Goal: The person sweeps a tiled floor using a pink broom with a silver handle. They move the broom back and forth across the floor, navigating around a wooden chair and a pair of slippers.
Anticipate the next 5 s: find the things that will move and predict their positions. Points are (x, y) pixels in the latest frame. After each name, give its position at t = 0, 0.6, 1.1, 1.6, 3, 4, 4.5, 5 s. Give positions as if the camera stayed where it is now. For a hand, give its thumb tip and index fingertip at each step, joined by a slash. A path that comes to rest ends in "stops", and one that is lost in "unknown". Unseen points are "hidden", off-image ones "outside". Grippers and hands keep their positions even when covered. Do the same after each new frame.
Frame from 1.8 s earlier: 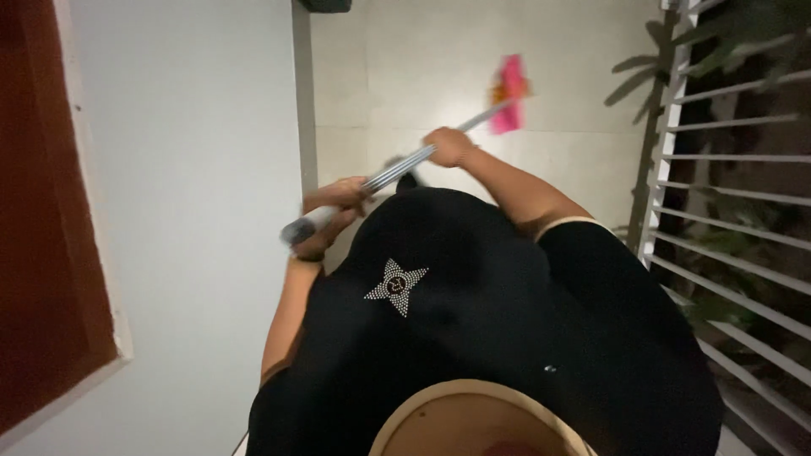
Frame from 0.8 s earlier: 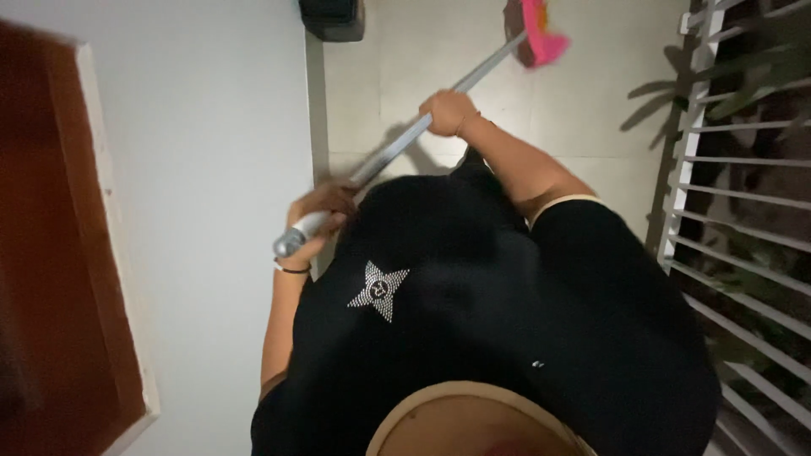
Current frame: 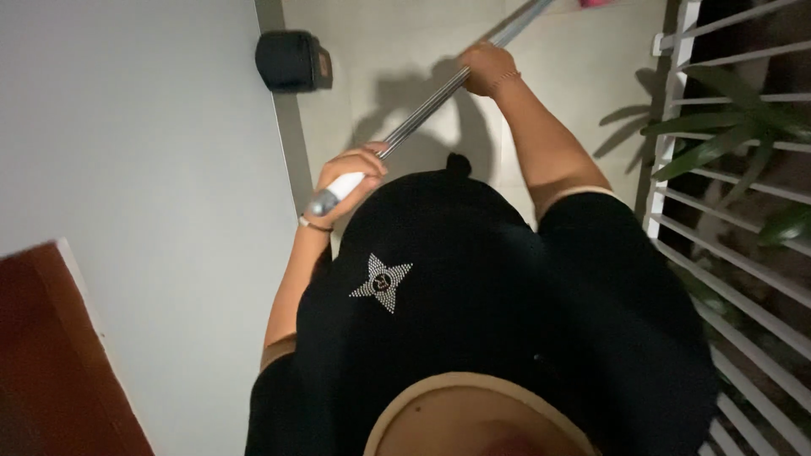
pink broom with silver handle: (456, 81) (465, 80) outside outside (551, 224) (548, 337) (472, 295) (683, 382)
left hand: (379, 186)/(377, 184) (389, 132)/(378, 133) outside outside (455, 194)/(471, 174) (466, 361)/(500, 343) (566, 322)/(559, 305) (763, 406)/(787, 391)
right hand: (459, 72)/(465, 77) (462, 86)/(463, 88) outside outside (552, 195)/(542, 200) (551, 274)/(536, 280) (454, 256)/(451, 257) (649, 312)/(631, 321)

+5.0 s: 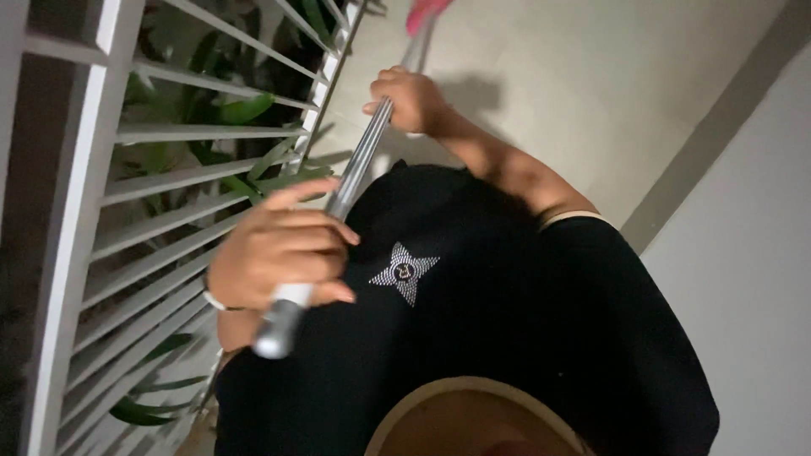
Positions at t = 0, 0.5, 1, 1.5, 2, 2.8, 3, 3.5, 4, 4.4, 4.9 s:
pink broom with silver handle: (381, 111) (541, 75) outside outside outside outside outside outside outside outside outside
left hand: (362, 295)/(337, 276) (461, 57)/(457, 64) outside outside outside outside outside outside outside outside outside
right hand: (371, 114)/(390, 107) (542, 91)/(538, 87) outside (589, 40)/(582, 30) outside outside outside outside outside outside outside

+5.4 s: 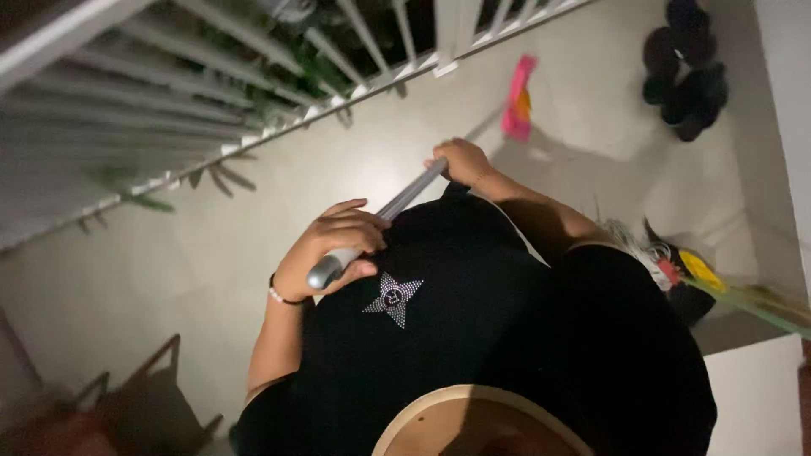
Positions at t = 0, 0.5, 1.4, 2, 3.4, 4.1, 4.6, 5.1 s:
pink broom with silver handle: (432, 172) (329, 314) (448, 269) (428, 272) (343, 455) outside (185, 406) outside
left hand: (382, 275)/(372, 262) outside outside/(443, 433) (414, 407)/(425, 404) outside outside outside outside
right hand: (426, 163)/(433, 164) (366, 266)/(361, 279) (459, 230)/(456, 231) (438, 241)/(436, 238) (368, 407)/(363, 403) (277, 424)/(275, 405) (231, 357)/(232, 347) (204, 455)/(203, 454)

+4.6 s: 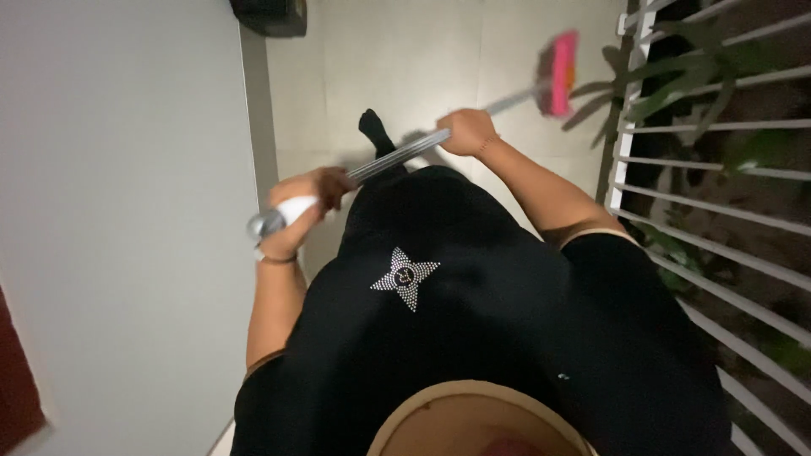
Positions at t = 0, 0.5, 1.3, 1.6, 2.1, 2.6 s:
pink broom with silver handle: (437, 137) outside outside outside outside outside
left hand: (330, 211)/(331, 216) (211, 23)/(207, 35) outside outside outside outside
right hand: (439, 133)/(450, 140) (309, 18)/(311, 19) outside outside outside outside

